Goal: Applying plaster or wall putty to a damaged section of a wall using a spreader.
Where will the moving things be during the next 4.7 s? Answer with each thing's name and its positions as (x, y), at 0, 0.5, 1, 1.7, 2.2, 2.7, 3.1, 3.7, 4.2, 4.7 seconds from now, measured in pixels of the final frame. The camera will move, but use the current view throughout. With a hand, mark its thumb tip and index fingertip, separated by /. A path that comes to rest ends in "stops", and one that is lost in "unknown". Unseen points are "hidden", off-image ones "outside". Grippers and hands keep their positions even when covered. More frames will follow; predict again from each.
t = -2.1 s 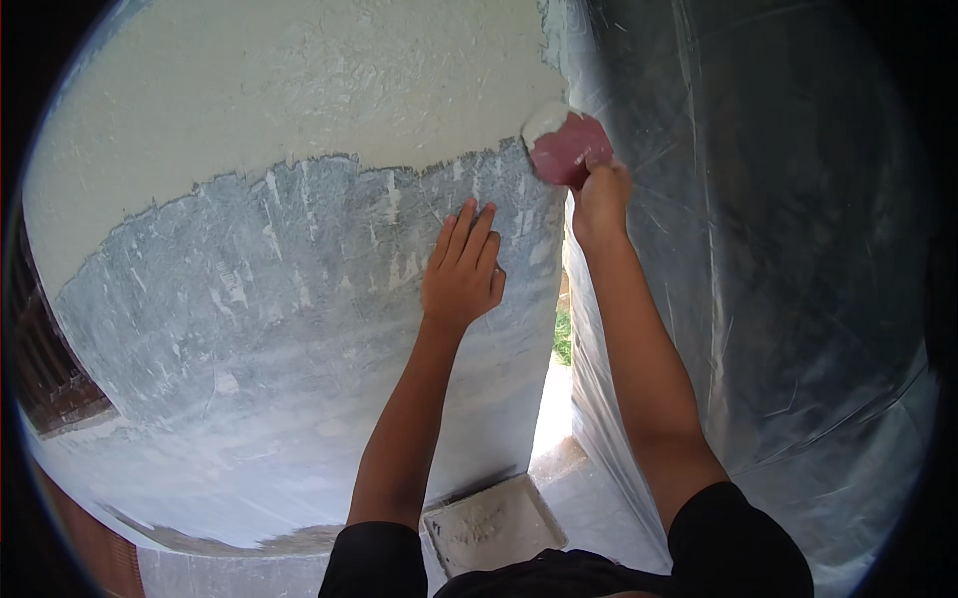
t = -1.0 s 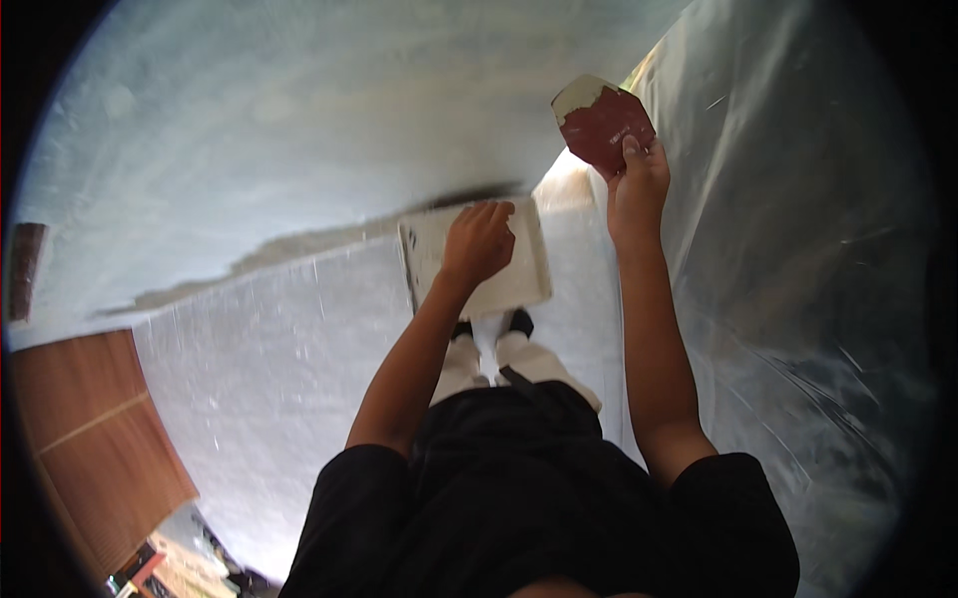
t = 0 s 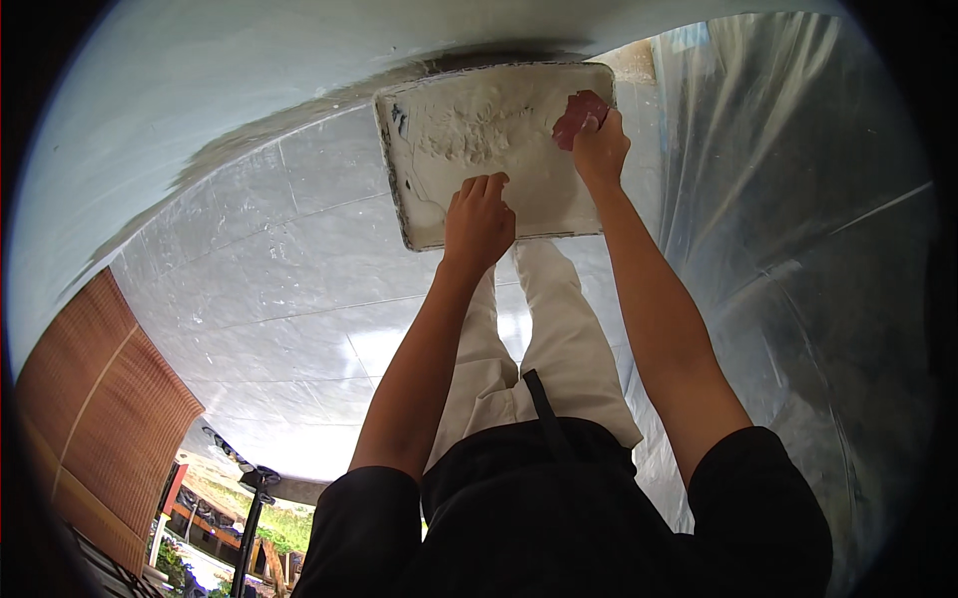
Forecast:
red plastic putty spreader: (578, 120) (572, 119) (565, 129) (746, 57) hidden hidden hidden hidden hidden hidden
left hand: (501, 208)/(505, 180) (495, 200)/(497, 174) (491, 205)/(494, 180) (500, 112)/(504, 57) unknown
right hand: (588, 115)/(596, 116) (583, 116)/(591, 114) (580, 125)/(582, 124) (802, 111)/(777, 57) unknown

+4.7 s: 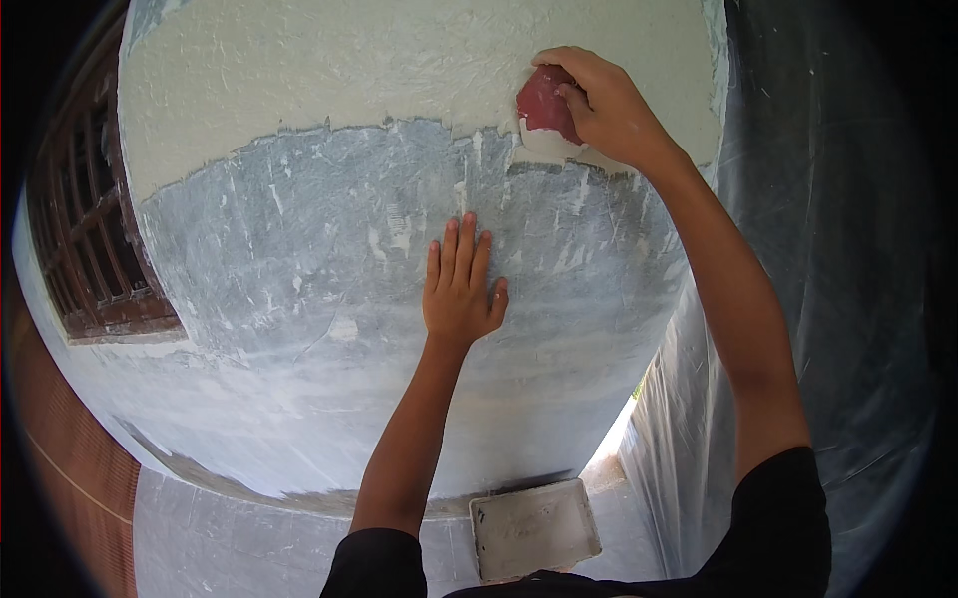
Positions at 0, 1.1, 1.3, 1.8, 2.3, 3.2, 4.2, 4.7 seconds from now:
red plastic putty spreader: (551, 109) (579, 122) (565, 110) (547, 89) (537, 92) (559, 81) (565, 95) (602, 91)
right hand: (567, 78)/(544, 53) (595, 94)/(576, 68) (578, 88)/(560, 61) (557, 70)/(534, 46) (550, 63)/(524, 44) (569, 58)/(546, 34) (581, 67)/(560, 45) (611, 66)/(596, 42)

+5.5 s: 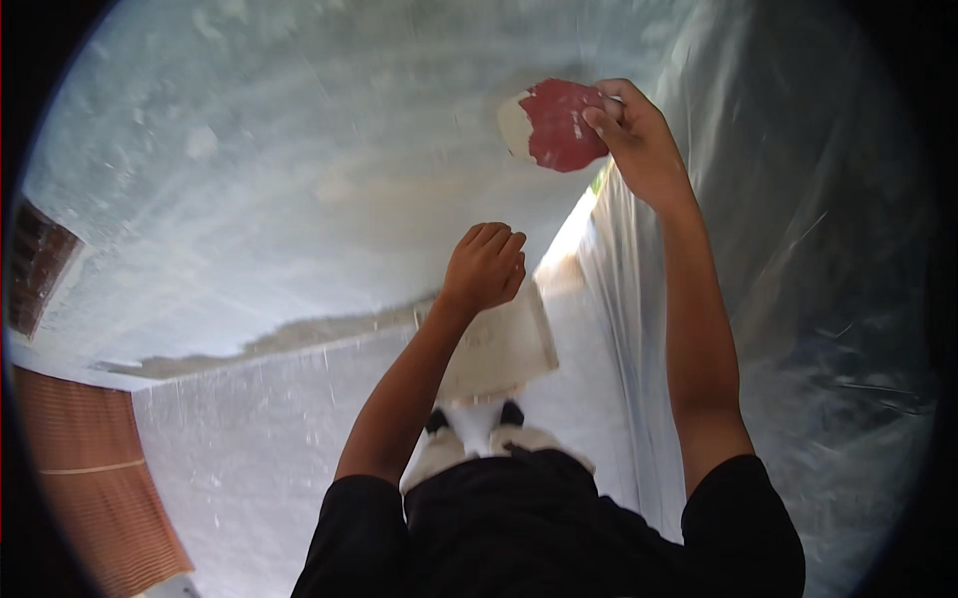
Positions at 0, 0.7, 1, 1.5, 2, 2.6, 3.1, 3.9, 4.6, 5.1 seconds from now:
red plastic putty spreader: (557, 124) (536, 308) (531, 313) (526, 312) (524, 317) (515, 320) (503, 261) outside outside outside
left hand: (511, 255)/(518, 244) (491, 373)/(493, 363) stops
right hand: (586, 110)/(581, 101) (545, 298)/(548, 299) (538, 306)/(542, 309) (533, 304)/(537, 306) (530, 308)/(536, 310) (527, 309)/(525, 312) (519, 267)/(516, 251) outside outside outside

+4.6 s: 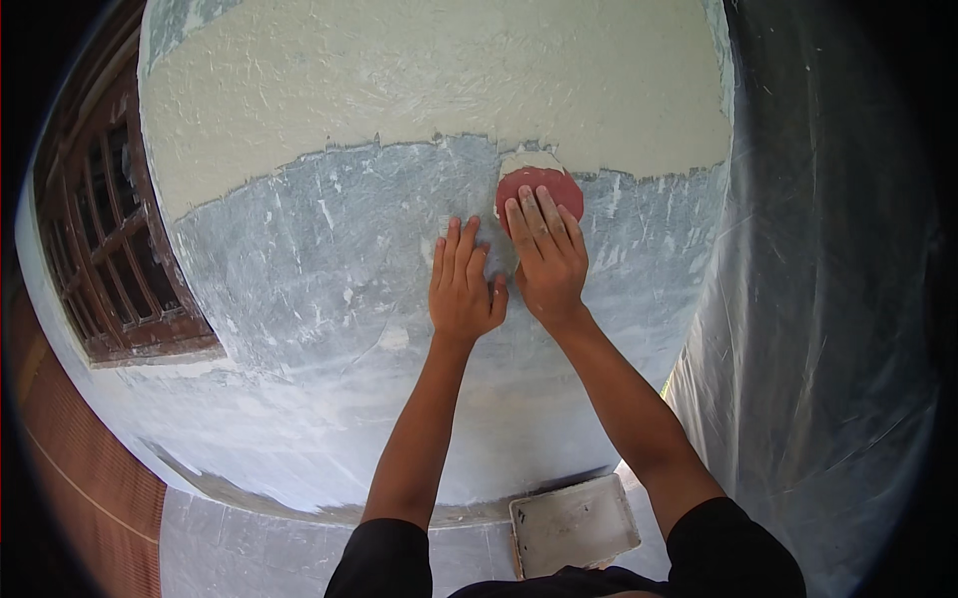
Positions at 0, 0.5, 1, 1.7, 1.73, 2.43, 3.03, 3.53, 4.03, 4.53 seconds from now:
red plastic putty spreader: (539, 193) (530, 202) (548, 223) (545, 118) (547, 116) (579, 98) (584, 99) (582, 93) (572, 110) (580, 93)
right hand: (519, 237)/(513, 201) (502, 241)/(501, 207) (534, 264)/(526, 229) (548, 91)/(515, 68) (549, 88)/(517, 65) (578, 86)/(552, 55) (584, 80)/(560, 52) (584, 71)/(556, 47) (567, 80)/(537, 59) (575, 76)/(551, 51)

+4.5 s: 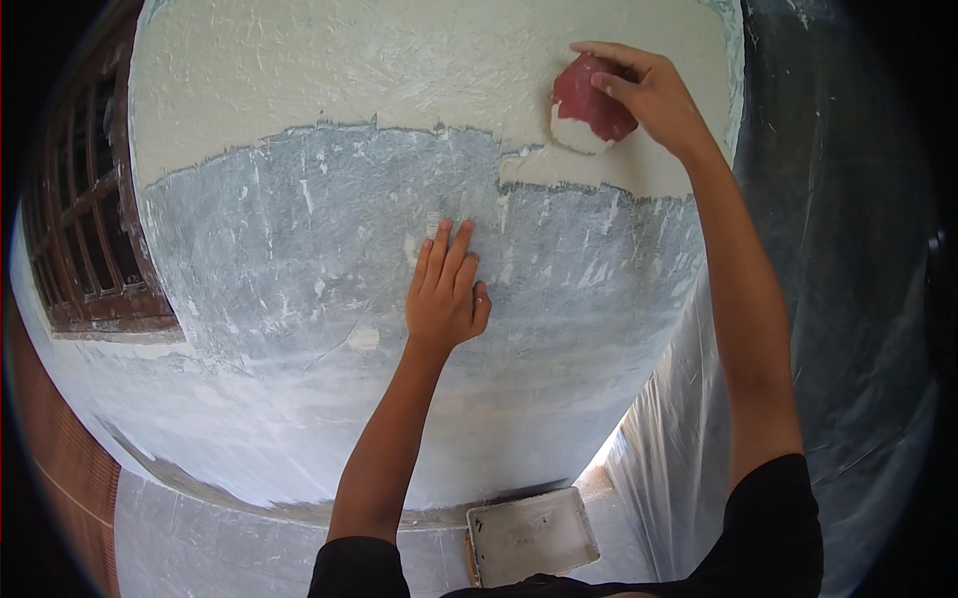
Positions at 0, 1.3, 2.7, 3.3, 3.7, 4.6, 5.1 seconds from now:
red plastic putty spreader: (591, 103) (603, 115) (533, 122) (526, 118) (532, 100) (558, 86) (557, 95)
right hand: (590, 84)/(570, 56) (608, 95)/(593, 67) (534, 90)/(513, 66) (527, 85)/(504, 66) (530, 79)/(507, 55) (556, 64)/(535, 39) (552, 72)/(529, 48)

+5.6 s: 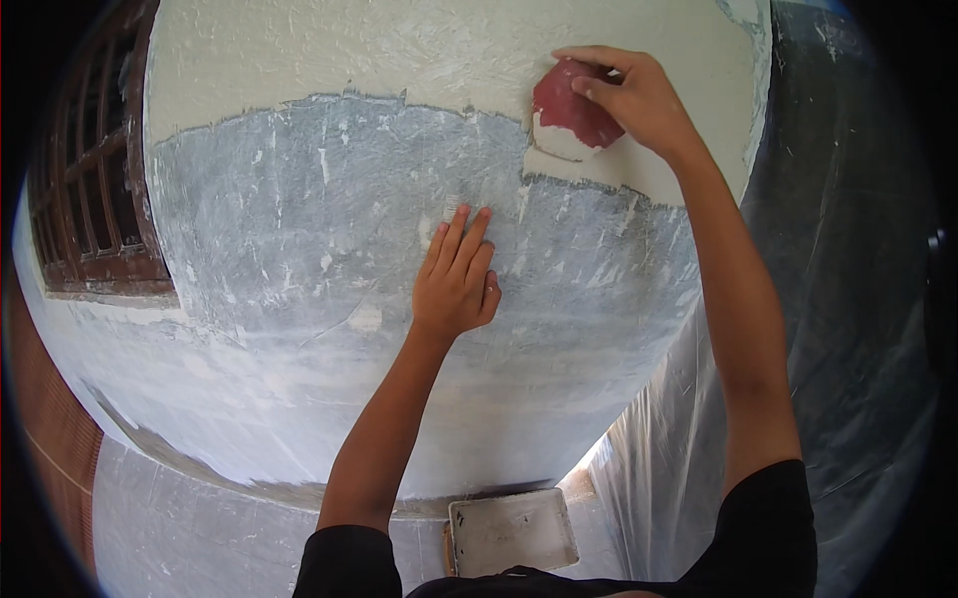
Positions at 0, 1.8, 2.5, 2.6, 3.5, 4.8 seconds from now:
red plastic putty spreader: (576, 109) (597, 109) (573, 89) (582, 92) (622, 91) (519, 155)
right hand: (585, 81)/(566, 55) (602, 81)/(580, 56) (576, 70)/(545, 47) (578, 70)/(548, 47) (632, 98)/(640, 95) (466, 157)/(465, 163)

